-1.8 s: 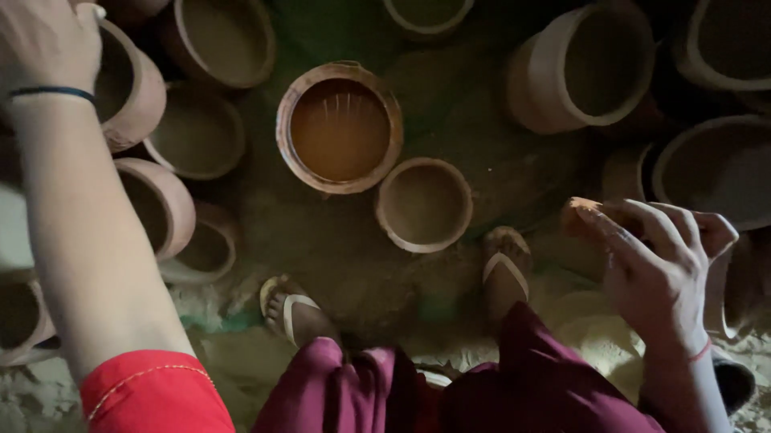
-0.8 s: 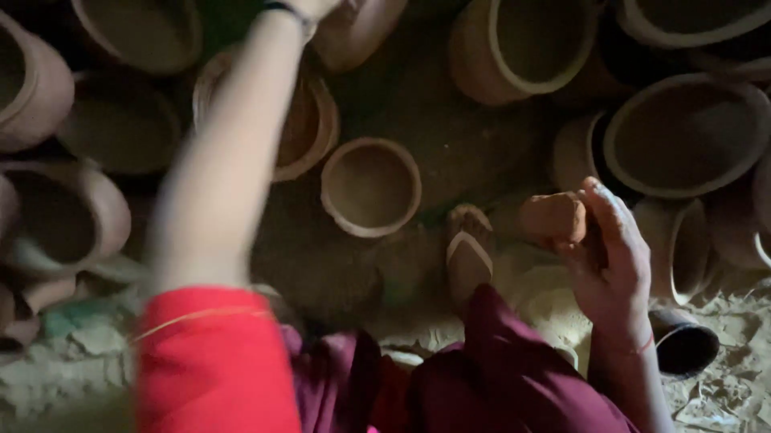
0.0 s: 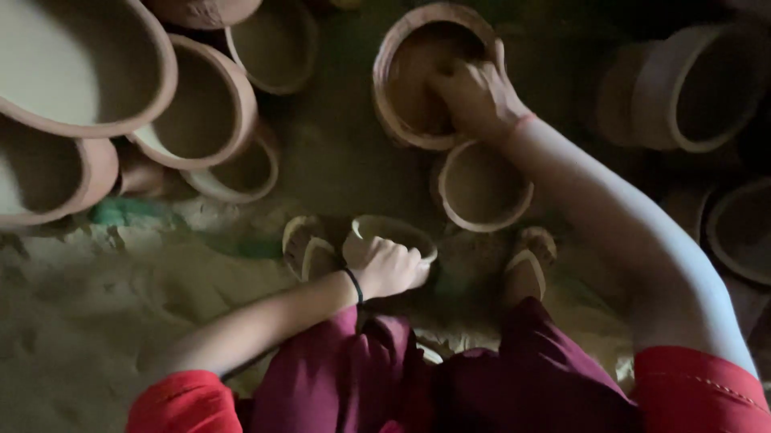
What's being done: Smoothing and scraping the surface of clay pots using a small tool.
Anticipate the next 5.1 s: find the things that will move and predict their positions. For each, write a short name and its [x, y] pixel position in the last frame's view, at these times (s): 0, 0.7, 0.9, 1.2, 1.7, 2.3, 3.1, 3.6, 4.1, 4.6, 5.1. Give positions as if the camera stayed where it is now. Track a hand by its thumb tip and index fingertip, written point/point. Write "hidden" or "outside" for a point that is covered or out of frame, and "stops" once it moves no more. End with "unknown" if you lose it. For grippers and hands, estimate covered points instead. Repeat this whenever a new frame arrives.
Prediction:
small clay bowl: [388, 244] [370, 249] [369, 249] [369, 251] [364, 244] [415, 249] [592, 193] [551, 188] [537, 187] [520, 206] [502, 169]
orange slip-soaked sponge: [443, 87] [453, 64] [478, 62] [445, 112] [432, 92] [457, 69] [515, 235] [542, 236] [570, 204] [568, 174] [512, 256]
left hand: [424, 265]/[408, 266] [426, 266]/[415, 262] [426, 266]/[413, 261] [427, 264]/[414, 263] [419, 267]/[421, 254] [415, 269]/[398, 269] [418, 143]/[464, 150] [393, 151]/[437, 158] [377, 151]/[435, 155] [388, 162]/[419, 159] [379, 160]/[412, 155]
right hand: [447, 102]/[434, 87] [444, 95]/[458, 103] [507, 96]/[505, 87] [460, 113]/[440, 113] [439, 114]/[426, 89] [455, 104]/[437, 86] [525, 254]/[536, 222] [535, 264]/[531, 252] [548, 216]/[563, 199] [558, 209]/[542, 182] [520, 252]/[514, 262]

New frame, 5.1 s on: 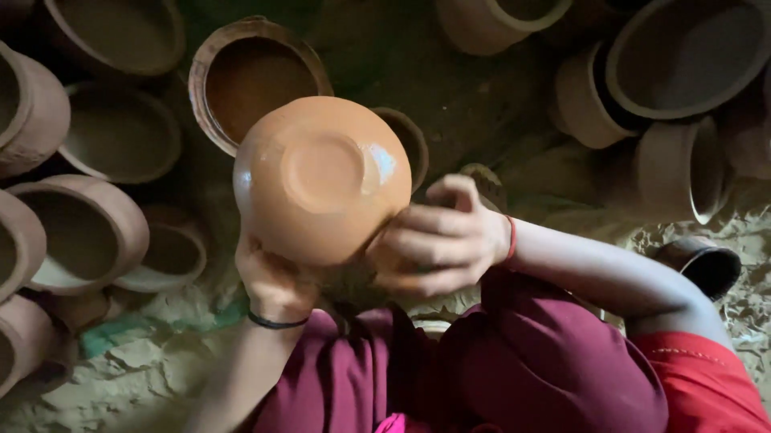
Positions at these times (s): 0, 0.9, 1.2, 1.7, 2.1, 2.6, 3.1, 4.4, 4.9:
small clay bowl: [323, 180] [358, 226] [365, 221] [382, 231] [371, 223] [377, 233] [370, 219] [366, 228] [390, 239]
orange slip-soaked sponge: [388, 253] [354, 183] [351, 293] [367, 264] [371, 256] [370, 283] [363, 293] [361, 218] [416, 163]
left hand: [247, 206]/[281, 182] [294, 198]/[358, 182] [287, 204]/[369, 190] [300, 210]/[386, 202] [310, 200]/[389, 203] [306, 188]/[394, 197] [285, 174]/[381, 180] [279, 219]/[366, 241] [316, 225]/[391, 205]
right hand: [401, 239]/[385, 263] [381, 214]/[341, 205] [383, 296]/[354, 291] [393, 259]/[361, 244] [393, 263]/[368, 255] [402, 285]/[370, 277] [395, 286]/[360, 286] [386, 249]/[362, 242] [415, 164]/[400, 163]

